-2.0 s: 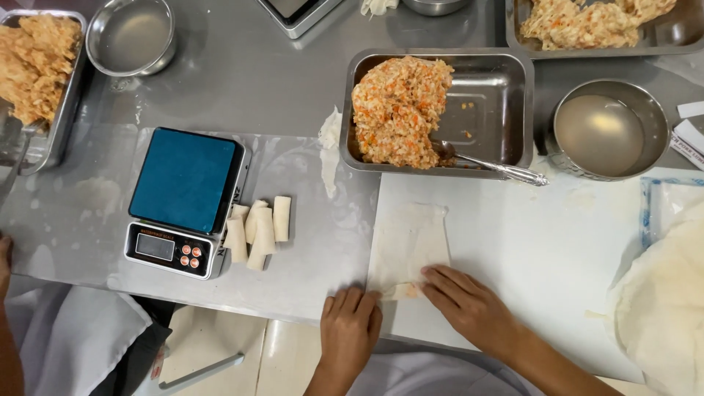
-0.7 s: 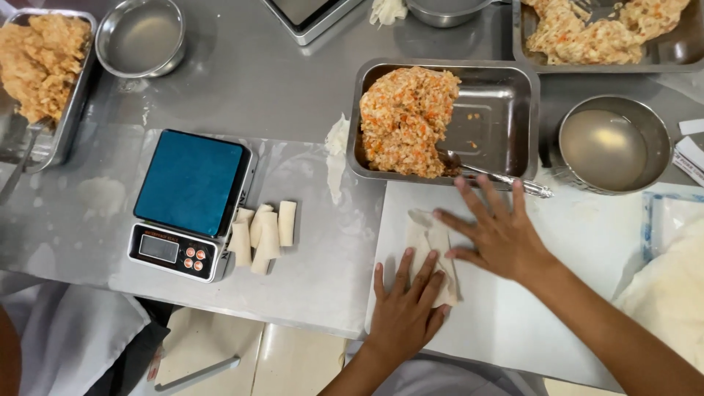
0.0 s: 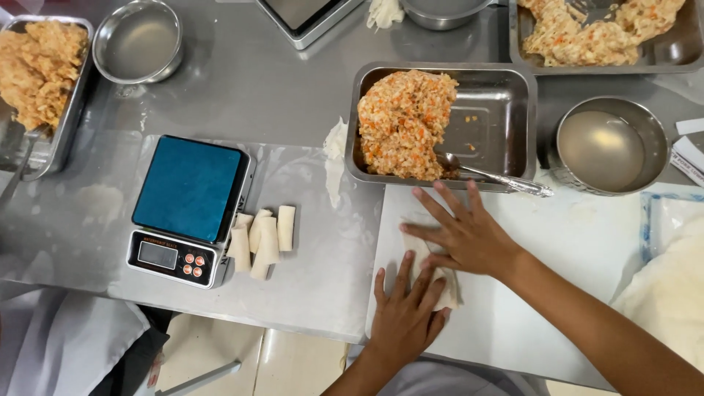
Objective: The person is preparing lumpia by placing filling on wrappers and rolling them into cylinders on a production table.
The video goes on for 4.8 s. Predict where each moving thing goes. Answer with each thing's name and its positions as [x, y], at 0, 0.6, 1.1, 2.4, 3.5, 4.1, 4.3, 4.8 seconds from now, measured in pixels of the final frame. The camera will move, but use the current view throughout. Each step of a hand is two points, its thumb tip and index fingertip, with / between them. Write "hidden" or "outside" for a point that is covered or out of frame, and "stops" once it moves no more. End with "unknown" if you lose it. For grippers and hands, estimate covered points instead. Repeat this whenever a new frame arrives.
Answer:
white lumpia roll: [433, 267] [439, 269] [438, 269] [431, 249] [426, 224] [370, 257] [312, 253] [263, 254]
left hand: [449, 306]/[442, 280] [457, 309]/[438, 286] [421, 288]/[420, 287] [412, 261]/[422, 248] [407, 227]/[408, 224] [344, 226]/[359, 227] [307, 243]/[304, 232] [297, 250]/[284, 236]
right hand: [419, 270]/[402, 225] [436, 290]/[429, 225] [450, 287]/[448, 282] [442, 255]/[428, 244] [440, 228]/[432, 219] [408, 264]/[393, 243] [398, 264]/[385, 247] [413, 280]/[402, 264]

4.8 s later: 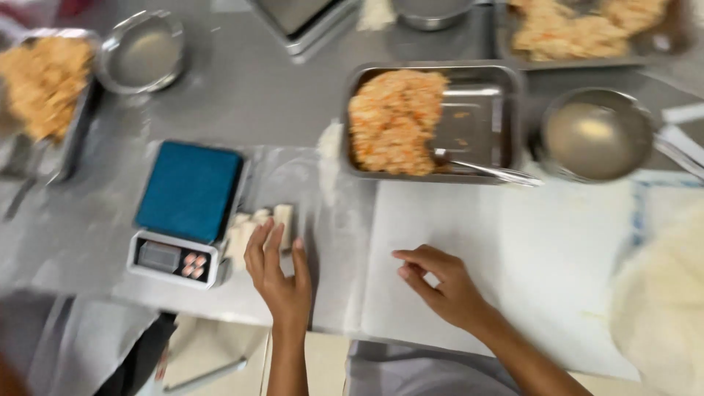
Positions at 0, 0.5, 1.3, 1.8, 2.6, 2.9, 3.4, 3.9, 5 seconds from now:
thin round lumpia wrapper: hidden [626, 294] [563, 306] [482, 312] [451, 274] [454, 274] [450, 282] [453, 273] [453, 273]
left hand: [295, 242]/[282, 227] [479, 281]/[485, 271] [528, 293]/[503, 264] [426, 272]/[437, 262] [428, 337]/[424, 331] [446, 304]/[425, 264] [463, 304]/[421, 245] [462, 307]/[429, 255] [483, 329]/[463, 269]
right hand: [407, 270]/[397, 255] [654, 278]/[654, 276] [621, 286]/[634, 279] [517, 303]/[510, 288] [571, 185]/[595, 154] [496, 239]/[531, 178] [426, 264]/[424, 209] [578, 188]/[611, 132] [575, 186]/[587, 152]

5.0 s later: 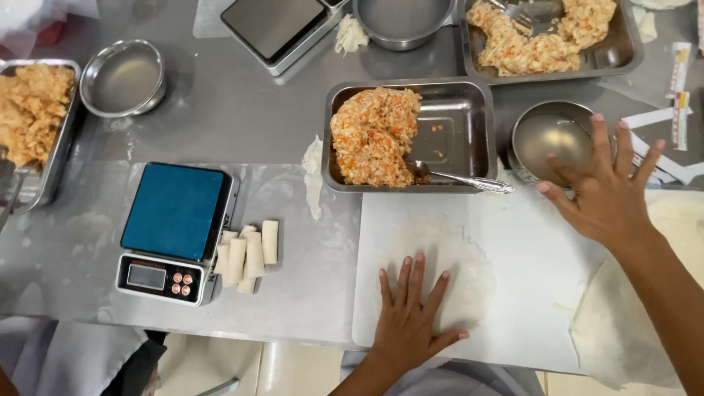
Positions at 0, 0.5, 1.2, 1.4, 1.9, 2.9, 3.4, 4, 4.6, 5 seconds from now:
metal fork: [464, 179] [464, 179] [464, 179] [464, 179] [447, 172] [451, 122] [446, 136] [480, 316] [491, 310] [483, 330]
left hand: [469, 334]/[445, 276] [445, 325]/[404, 268] [445, 328]/[404, 269] [445, 327]/[406, 269] [446, 335]/[409, 271] [439, 324]/[410, 285] [437, 324]/[411, 287] [433, 339]/[402, 296] [435, 345]/[408, 296] [436, 345]/[413, 298]
right hand: [541, 189]/[550, 156] [437, 334]/[423, 273] [449, 302]/[464, 236] [420, 308]/[424, 239] [449, 183]/[455, 170] [474, 132]/[474, 140] [465, 144]/[466, 147] [492, 318]/[507, 327] [502, 313]/[534, 327] [503, 328]/[528, 336]

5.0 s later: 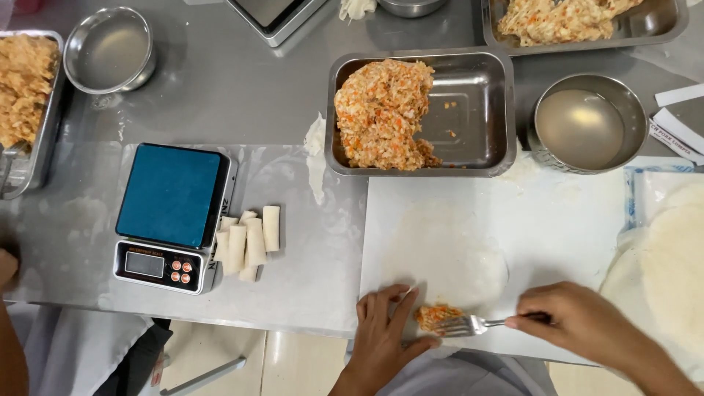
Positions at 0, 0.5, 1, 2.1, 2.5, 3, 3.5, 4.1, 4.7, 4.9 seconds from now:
thin round lumpia wrapper: [445, 275] [445, 275] [448, 269] [438, 274] [444, 272] [421, 265] [438, 252] stops
metal fork: [491, 323] [506, 302] [472, 160] stops
small portion of meat and carrot filling: [438, 317] [440, 317] [445, 288] hidden hidden hidden hidden hidden hidden hidden
left hand: [441, 339]/[418, 291] [434, 357]/[425, 345] [420, 281]/[426, 266] [398, 308]/[410, 287] [406, 309]/[412, 282] [384, 305]/[389, 293] [442, 302]/[443, 285] [440, 301]/[444, 286] [439, 301]/[445, 287] [441, 303]/[448, 280]
right hand: [511, 323]/[537, 330] [521, 295]/[550, 302] [452, 202]/[436, 180] [480, 307]/[464, 282] [512, 294]/[487, 283] [451, 296]/[433, 283] [526, 223]/[532, 200] [452, 256]/[443, 207] [436, 246]/[431, 198] [427, 238]/[422, 195]

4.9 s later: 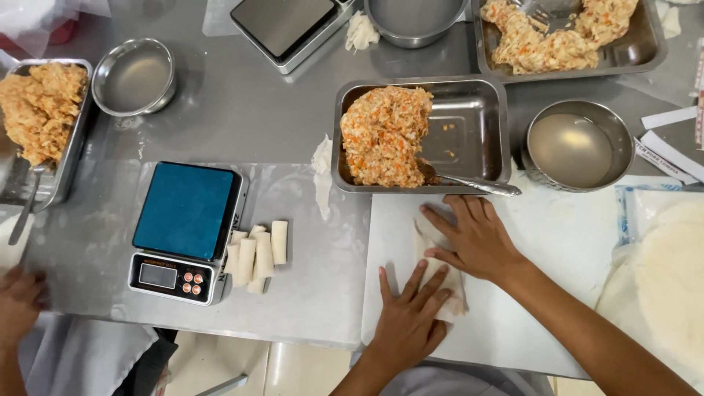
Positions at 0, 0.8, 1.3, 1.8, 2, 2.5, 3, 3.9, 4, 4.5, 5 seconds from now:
thin round lumpia wrapper: [441, 270] [440, 271] [434, 270] [434, 267] [435, 263] [435, 254] [431, 241] [426, 228] [424, 226] [422, 221] [399, 242]
left hand: [440, 320]/[447, 297] [456, 317]/[440, 291] [423, 292]/[422, 292] [421, 287]/[431, 277] [417, 274]/[423, 274] [423, 271]/[430, 261] [417, 245]/[418, 246] [410, 221]/[412, 223] [412, 230]/[416, 225] [404, 225]/[414, 215] [381, 221]/[395, 211]
right hand: [426, 256]/[422, 214] [443, 265]/[450, 207] [450, 295]/[440, 284] [442, 290]/[432, 278] [443, 273]/[437, 269] [446, 276]/[433, 262] [442, 259]/[435, 253] [438, 237]/[432, 232] [440, 234]/[432, 229] [441, 224]/[433, 218] [411, 250]/[396, 227]

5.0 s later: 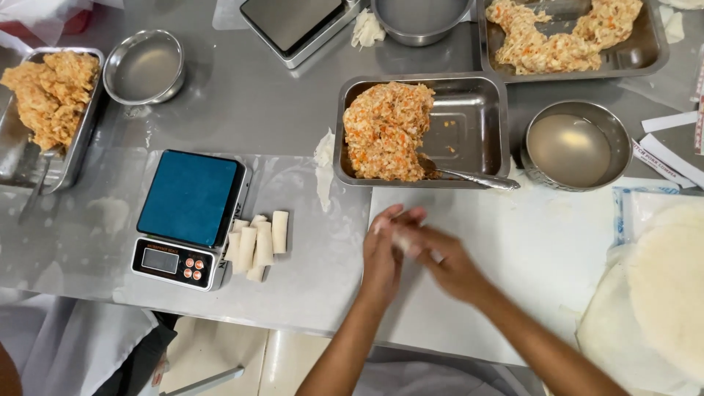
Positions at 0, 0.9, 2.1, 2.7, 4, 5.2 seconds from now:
thin round lumpia wrapper: [400, 239] [245, 250] [261, 257] stops
thin round lumpia wrapper: hidden hidden hidden [622, 301] [523, 275] [432, 269]
left hand: [383, 218]/[397, 209] [253, 250]/[238, 242] [358, 257]/[330, 226] [617, 291]/[635, 241] [459, 240]/[452, 246] [426, 313]/[396, 265]
right hand: [412, 248]/[398, 225] [352, 305]/[341, 291] [441, 265]/[439, 243] [659, 299]/[668, 295] [595, 327]/[594, 333] [537, 227]/[588, 179]

